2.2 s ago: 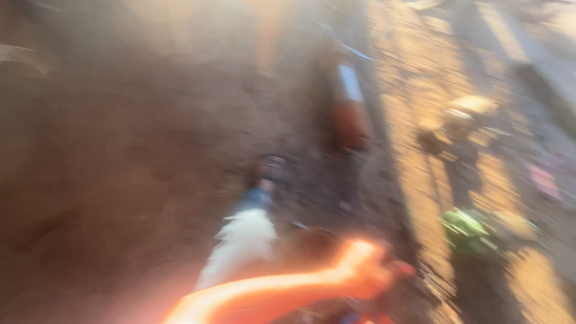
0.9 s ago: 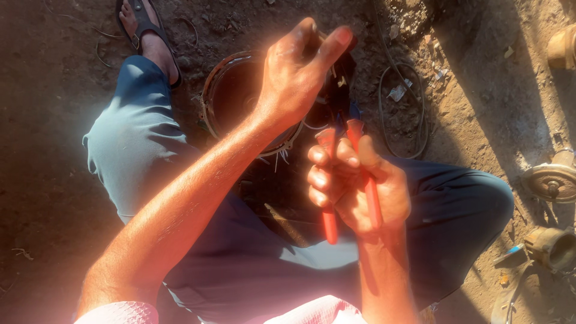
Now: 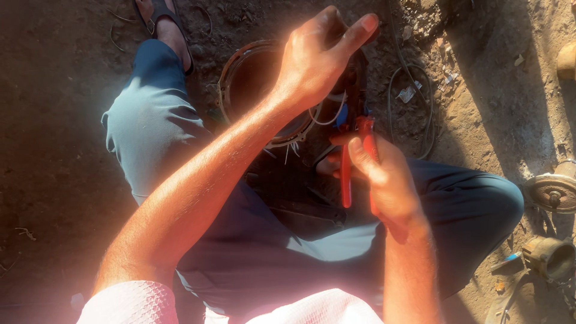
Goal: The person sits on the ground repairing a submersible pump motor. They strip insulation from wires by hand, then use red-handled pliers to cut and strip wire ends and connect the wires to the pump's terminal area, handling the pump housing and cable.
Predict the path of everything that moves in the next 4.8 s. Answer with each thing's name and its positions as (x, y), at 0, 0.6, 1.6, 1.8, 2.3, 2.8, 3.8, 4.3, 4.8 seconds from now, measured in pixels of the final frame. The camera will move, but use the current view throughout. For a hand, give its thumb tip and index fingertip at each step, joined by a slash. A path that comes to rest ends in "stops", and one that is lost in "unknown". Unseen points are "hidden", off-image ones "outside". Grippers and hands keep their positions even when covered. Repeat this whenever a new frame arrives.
red-handled pliers: (357, 131) (357, 128) (355, 130) (356, 129) (366, 130) (354, 126) (354, 127) (360, 127) (373, 132)
red terminal plate with white wire: (342, 38) (341, 37) (342, 42) (344, 41) (346, 39) (339, 35) (342, 37) (341, 35) (352, 20)
left hand: (370, 26)/(337, 48) (373, 29)/(337, 53) (371, 32)/(335, 56) (372, 31)/(336, 55) (369, 23)/(339, 48) (367, 21)/(337, 45) (371, 27)/(332, 54) (366, 19)/(335, 48) (360, 26)/(348, 30)
right hand: (355, 139)/(336, 141) (367, 133)/(347, 141) (356, 131)/(339, 137) (367, 130)/(348, 141) (395, 120)/(379, 143) (365, 127)/(337, 136) (373, 127)/(350, 145) (390, 119)/(365, 144) (403, 132)/(361, 140)

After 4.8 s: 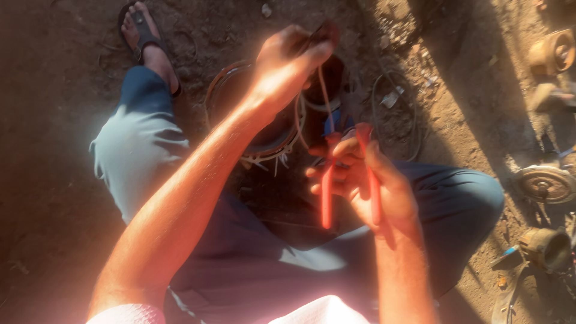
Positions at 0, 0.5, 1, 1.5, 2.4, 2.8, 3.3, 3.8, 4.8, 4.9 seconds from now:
red-handled pliers: (347, 144) (354, 154) (369, 124) (361, 101) (345, 138) (352, 139) (364, 138) (370, 139) (359, 168) (370, 170)
red terminal plate with white wire: (320, 40) (310, 60) (332, 73) (336, 76) (330, 101) (328, 109) (334, 114) (340, 111) (334, 102) (328, 101)
left hand: (327, 46)/(318, 50) (307, 62)/(313, 61) (324, 69)/(329, 73) (331, 82)/(335, 80) (325, 98)/(329, 104) (323, 105)/(325, 112) (327, 110)/(329, 118) (335, 113)/(336, 118) (334, 112)/(349, 79) (331, 114)/(353, 75)
right hand: (373, 142)/(336, 152) (376, 146)/(338, 152) (345, 127)/(350, 117) (334, 112)/(338, 108) (329, 137)/(330, 135) (335, 142)/(337, 140) (343, 143)/(348, 143) (352, 140)/(353, 134) (352, 179)/(343, 169) (361, 173)/(354, 162)

